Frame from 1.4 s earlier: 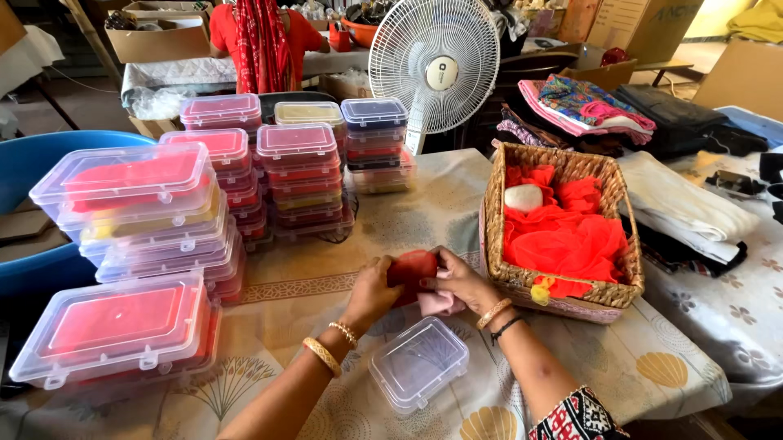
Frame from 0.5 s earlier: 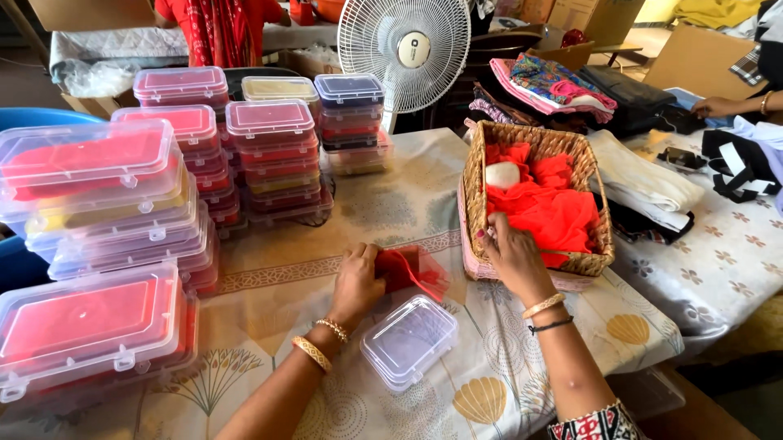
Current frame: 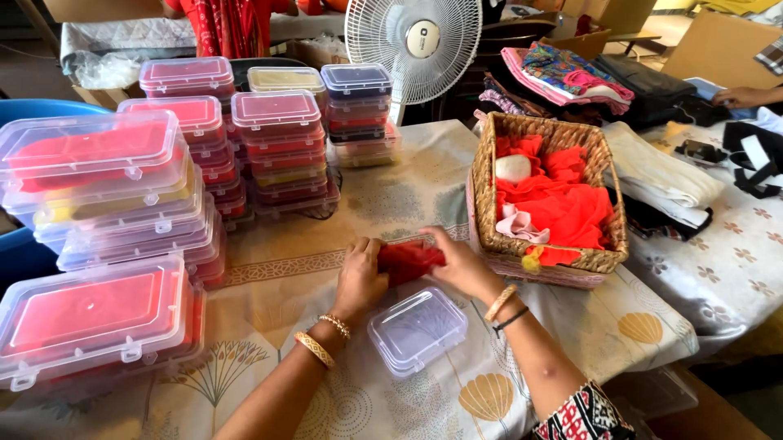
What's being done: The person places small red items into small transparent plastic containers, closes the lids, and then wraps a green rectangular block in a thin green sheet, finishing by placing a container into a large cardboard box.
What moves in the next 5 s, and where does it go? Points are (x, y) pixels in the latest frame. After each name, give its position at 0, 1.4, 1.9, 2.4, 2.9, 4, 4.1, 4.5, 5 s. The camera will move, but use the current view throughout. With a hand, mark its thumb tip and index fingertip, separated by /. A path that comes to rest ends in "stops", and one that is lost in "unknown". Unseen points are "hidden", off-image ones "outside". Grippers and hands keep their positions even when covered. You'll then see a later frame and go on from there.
flat red wallet-like item: (409, 260) (487, 342) (467, 374) (473, 354) (467, 295) (384, 297) (384, 298) (385, 304) (385, 318)
small clear hinged container: (417, 329) (417, 329) (417, 329) (403, 338) (387, 314) stops
left hand: (389, 272)/(384, 245) (470, 365)/(465, 308) (450, 386)/(441, 309) (427, 330)/(432, 306) (389, 355)/(379, 293) (367, 322)/(362, 288) (367, 322)/(358, 286) (369, 326)/(357, 289) (366, 345)/(358, 287)
right hand: (430, 277)/(417, 234) (489, 341)/(470, 307) (477, 391)/(448, 338) (493, 369)/(479, 329) (483, 315)/(485, 269) (389, 296)/(376, 277) (386, 302)/(371, 280) (385, 305)/(372, 286) (380, 312)/(370, 284)

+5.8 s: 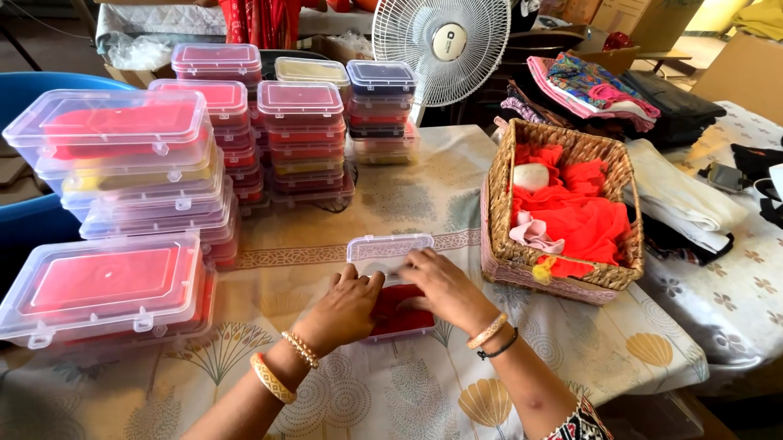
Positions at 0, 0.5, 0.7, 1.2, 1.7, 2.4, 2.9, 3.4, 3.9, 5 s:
flat red wallet-like item: (399, 310) (395, 314) (405, 320) (401, 297) (394, 285) (399, 281) (399, 281) (392, 279) stops
small clear hinged container: (396, 302) (394, 304) (405, 308) (399, 293) (394, 281) (399, 280) (398, 276) (390, 273) stops
left hand: (381, 321)/(377, 292) (382, 312)/(377, 290) (388, 318)/(383, 311) (396, 327)/(388, 281) (368, 273)/(356, 286) (382, 310)/(380, 279) (377, 267)/(383, 265) (380, 290)/(379, 265) (379, 297)/(374, 269) (375, 294)/(366, 269)
right hand: (407, 306)/(407, 285) (417, 310)/(420, 290) (423, 299)/(429, 291) (423, 283)/(419, 274) (426, 270)/(428, 264) (434, 259)/(425, 254) (440, 261)/(425, 258) (414, 280)/(405, 254) (422, 271)/(414, 257) (416, 270)/(415, 256)

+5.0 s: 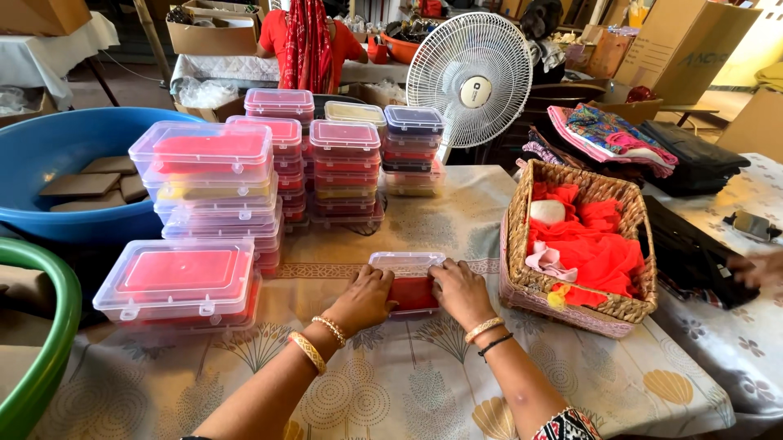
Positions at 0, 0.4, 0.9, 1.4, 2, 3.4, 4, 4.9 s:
flat red wallet-like item: (411, 293) (410, 293) (405, 299) (402, 281) (400, 278) (410, 288) (408, 287) (398, 281)
small pale pink cloth: (549, 262) (549, 262) (549, 262) (549, 262) (537, 258) (455, 300) (463, 311) (448, 310)
left hand: (397, 306)/(390, 283) (392, 302)/(387, 286) (380, 287)/(375, 250) (381, 310)/(388, 291) (389, 315)/(383, 287) (391, 321)/(390, 299) (391, 318)/(385, 280) (383, 310)/(383, 278)
right hand: (435, 287)/(435, 274) (437, 287)/(436, 272) (451, 280)/(454, 283) (432, 287)/(430, 262) (518, 252)/(533, 255) (446, 275)/(437, 260) (435, 319)/(428, 262) (420, 308)/(411, 271)

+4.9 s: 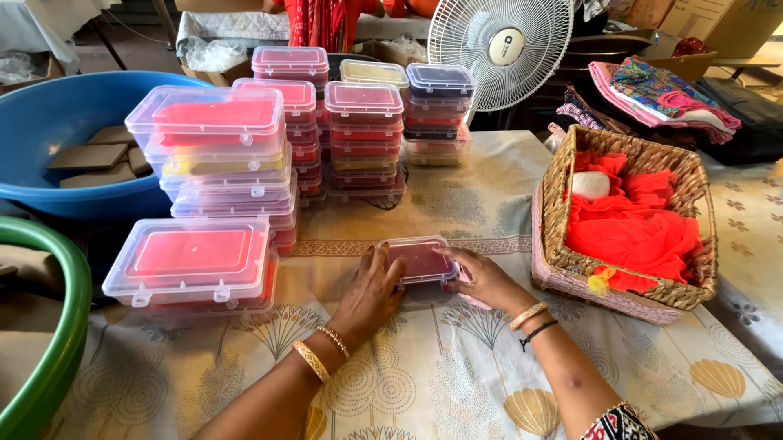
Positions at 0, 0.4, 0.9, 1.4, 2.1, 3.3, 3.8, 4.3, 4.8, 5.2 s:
small pale pink cloth: (471, 291) (469, 286) (467, 291) (466, 289) (461, 276) (460, 284) (462, 292) (461, 292) (459, 288) (457, 285)
large clear container with red item: (191, 257) (191, 257) (198, 263) (292, 260) (452, 187) stops
large clear container with red item: (204, 291) (204, 291) (204, 291) (204, 291) (204, 291) (211, 278) (271, 286) (456, 181) (448, 168) (451, 168)
left hand: (402, 290)/(402, 257) (395, 291)/(391, 255) (204, 312)/(193, 248) (287, 302)/(274, 251) (446, 188)/(454, 180) (219, 335)/(206, 249) (251, 335)/(237, 272) (438, 201)/(430, 178) (429, 187)/(432, 170) (420, 226)/(401, 217)

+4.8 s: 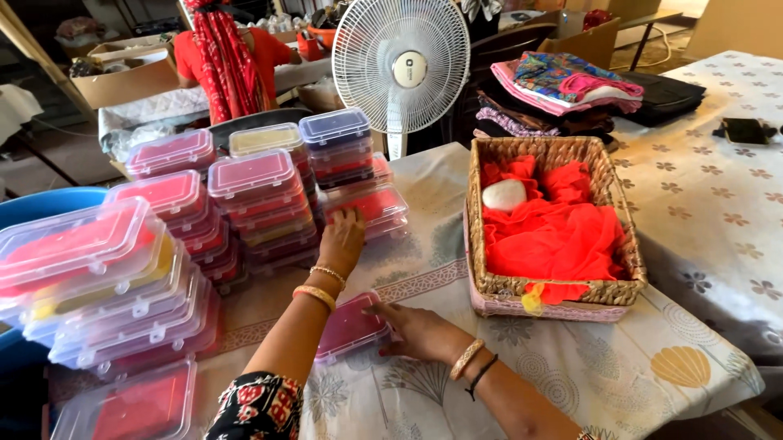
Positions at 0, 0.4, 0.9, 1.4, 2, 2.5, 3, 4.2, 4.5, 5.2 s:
small pale pink cloth: (395, 340) (393, 337) (397, 343) (405, 354) (398, 356) (397, 352) (403, 351) (400, 356) (402, 339) (344, 359)
navy-topped stack of small containers: (335, 134) (335, 134) (335, 134) (335, 134) (335, 134) (345, 136) (318, 158) (84, 413) stops
left hand: (355, 231)/(353, 213) (330, 291)/(310, 284) (169, 439)/(148, 398) (354, 232)/(357, 209) (349, 150)/(375, 110) (376, 151)/(371, 115) (337, 189)/(349, 145) outside/(124, 390) (324, 403)/(312, 333) (352, 379)/(332, 309)
right hand: (382, 357)/(367, 305) (377, 359)/(365, 305) (374, 352)/(366, 311) (373, 342)/(366, 309) (379, 352)/(369, 312) (376, 350)/(364, 309) (374, 355)/(368, 312) (377, 362)/(367, 311) (386, 353)/(373, 293) (342, 373)/(322, 353)

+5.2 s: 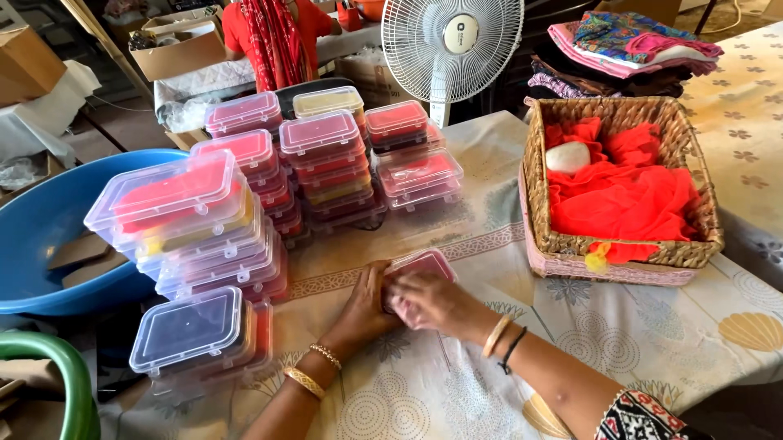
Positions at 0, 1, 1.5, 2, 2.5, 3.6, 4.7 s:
small pale pink cloth: (407, 307) (466, 301) (469, 311) (469, 310) (469, 311) (483, 295) (480, 309)
right hand: (405, 320)/(388, 300) (442, 283)/(436, 265) (457, 309)/(435, 272) (447, 307)/(437, 272) (446, 307)/(437, 274) (464, 273)/(459, 259) (454, 302)/(446, 268)

